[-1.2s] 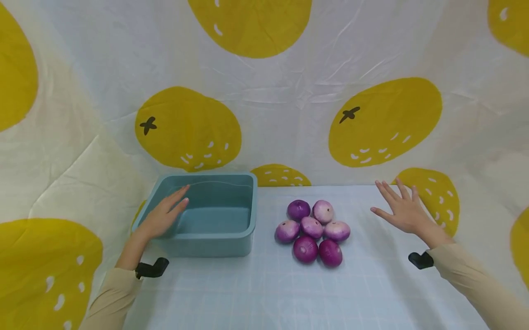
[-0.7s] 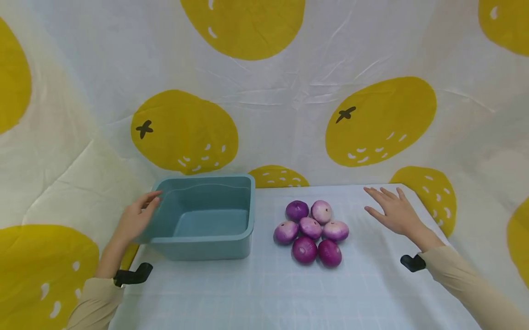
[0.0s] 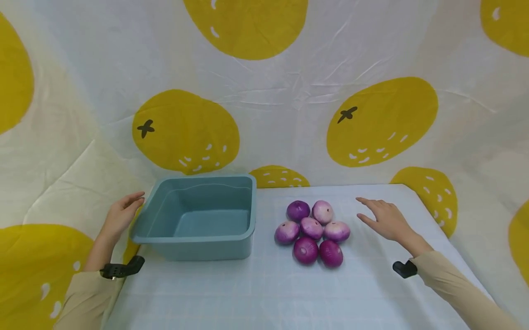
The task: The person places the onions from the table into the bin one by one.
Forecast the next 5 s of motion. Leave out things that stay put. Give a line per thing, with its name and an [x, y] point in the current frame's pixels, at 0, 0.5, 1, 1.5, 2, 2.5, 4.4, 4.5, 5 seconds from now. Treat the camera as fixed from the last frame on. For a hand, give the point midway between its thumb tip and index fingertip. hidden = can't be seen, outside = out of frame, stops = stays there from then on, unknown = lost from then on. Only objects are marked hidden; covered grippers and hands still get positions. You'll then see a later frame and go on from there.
pale purple and white onion: [336, 231] [336, 231] [336, 231] [336, 231] [336, 231] [335, 231] [327, 211] [324, 209] [298, 198]
right hand: [360, 209] [356, 215] [352, 217] [351, 218] [345, 224] [344, 226] [332, 207] [328, 203] [300, 194]

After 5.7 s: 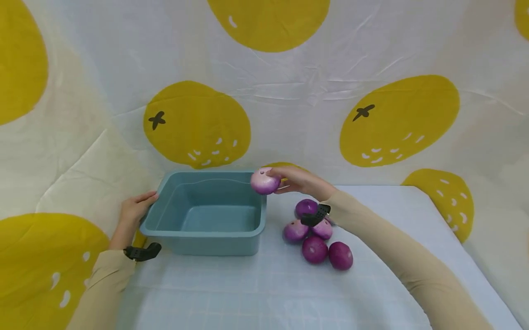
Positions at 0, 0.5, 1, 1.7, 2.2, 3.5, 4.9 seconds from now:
pale purple and white onion: [265, 182] [232, 189] [218, 204] [224, 227] [234, 229] stops
right hand: [265, 174] [228, 184] [212, 198] [216, 229] [227, 234] [223, 199] [297, 204]

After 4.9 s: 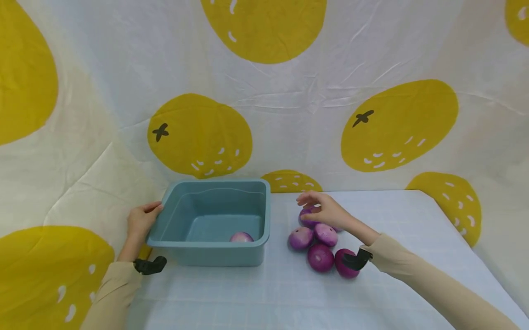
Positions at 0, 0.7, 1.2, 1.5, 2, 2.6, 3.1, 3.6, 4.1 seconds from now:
dark purple onion: [345, 263] [345, 263] [345, 263] [345, 263] [345, 263] [347, 264] [346, 266] [349, 269] [342, 253]
right hand: [299, 211] [329, 238] [342, 247] [349, 254] [350, 257] [350, 260] [348, 265] [349, 267] [339, 249]

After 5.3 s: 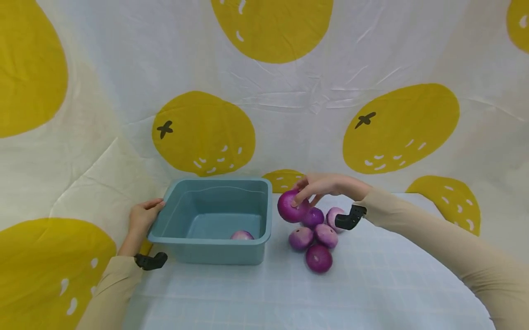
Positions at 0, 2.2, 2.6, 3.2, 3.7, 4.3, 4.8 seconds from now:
dark purple onion: [293, 206] hidden [249, 225] stops

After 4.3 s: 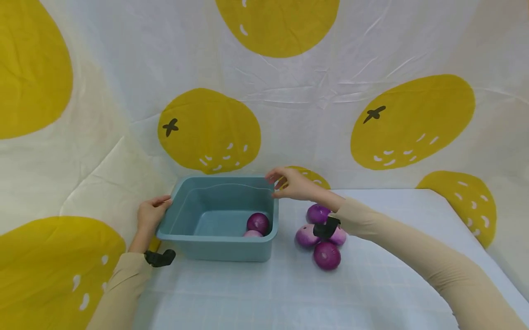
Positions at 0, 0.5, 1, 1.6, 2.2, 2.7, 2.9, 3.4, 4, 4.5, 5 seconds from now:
dark purple onion: [326, 255] [326, 255] [326, 255] [326, 255] [326, 255] [325, 257] [324, 257] [325, 260] [325, 249] [320, 222] [296, 200]
right hand: [269, 189] [295, 203] [314, 226] [328, 245] [328, 252] [325, 256] [324, 257] [324, 261] [324, 250] [320, 223] [299, 199]

